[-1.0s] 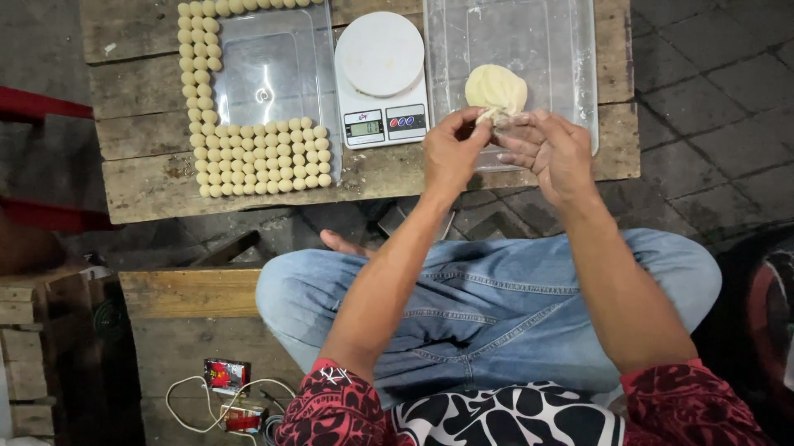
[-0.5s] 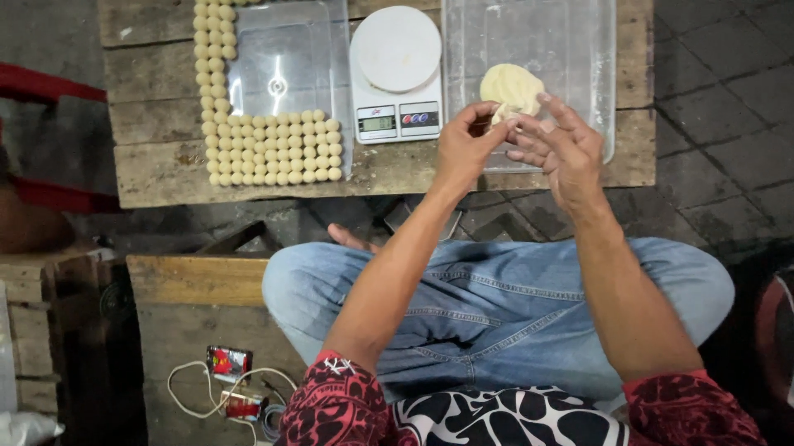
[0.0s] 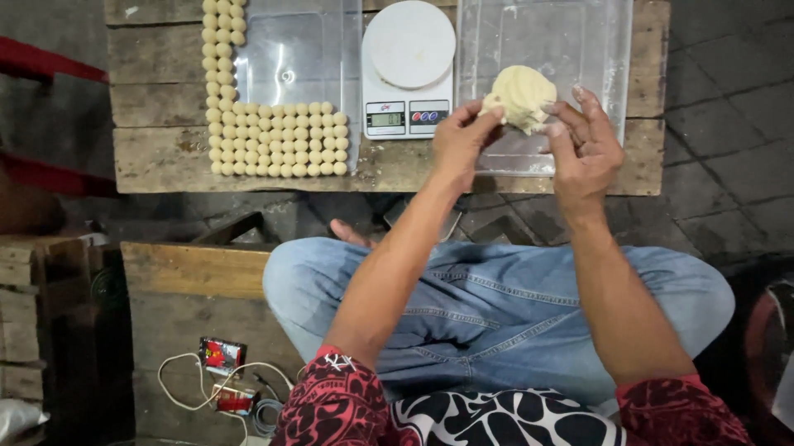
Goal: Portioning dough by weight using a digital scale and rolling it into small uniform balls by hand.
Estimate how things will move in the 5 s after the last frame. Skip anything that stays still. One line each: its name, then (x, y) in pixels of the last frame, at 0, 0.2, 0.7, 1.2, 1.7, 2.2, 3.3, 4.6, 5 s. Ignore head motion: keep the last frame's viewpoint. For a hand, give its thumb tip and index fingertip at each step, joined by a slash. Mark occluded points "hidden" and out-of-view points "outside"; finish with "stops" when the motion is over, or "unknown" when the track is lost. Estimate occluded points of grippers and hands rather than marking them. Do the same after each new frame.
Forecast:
small pinched piece of dough: (495, 107) (522, 116) (528, 115) (531, 118) (532, 117) (523, 112) (415, 47) stops
left hand: (506, 110)/(495, 100) (518, 115)/(506, 104) (525, 112)/(520, 104) (529, 117)/(522, 108) (536, 129)/(525, 107) (519, 110)/(514, 103) (460, 109)/(464, 71) (492, 182)/(496, 182) (490, 191)/(502, 184)
right hand: (555, 126)/(577, 92) (522, 133)/(546, 104) (533, 123)/(546, 111) (535, 124)/(545, 114) (542, 121)/(554, 107) (524, 129)/(539, 99) (563, 103)/(570, 90) (509, 116)/(511, 106) (420, 74)/(423, 57)

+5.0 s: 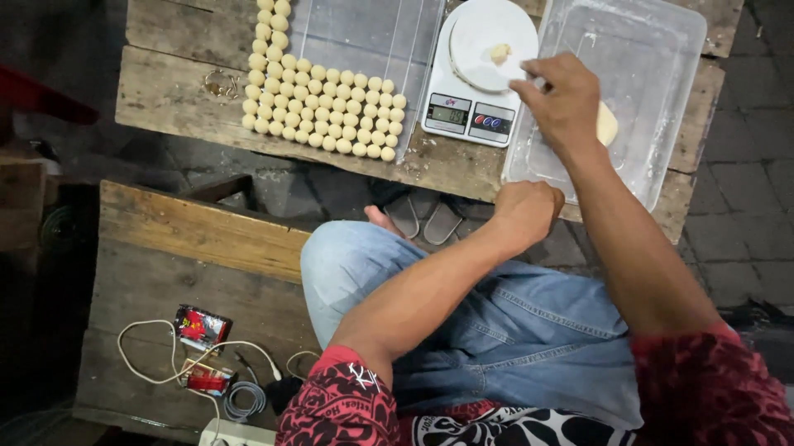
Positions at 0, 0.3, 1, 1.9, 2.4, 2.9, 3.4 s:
small pinched piece of dough: (500, 53) (498, 50) (574, 145) (577, 135) (575, 134) (552, 126) (560, 165)
left hand: (539, 213)/(551, 209) (541, 209)/(549, 202) (577, 148)/(571, 133) (595, 139)/(583, 123) (588, 133)/(580, 120) (562, 129)/(551, 114) (547, 168)/(566, 148)
right hand: (512, 81)/(523, 65) (493, 57)/(503, 45) (577, 152)/(579, 151) (586, 144)/(582, 144) (583, 142)/(583, 140) (590, 142)/(594, 136) (631, 149)/(641, 150)

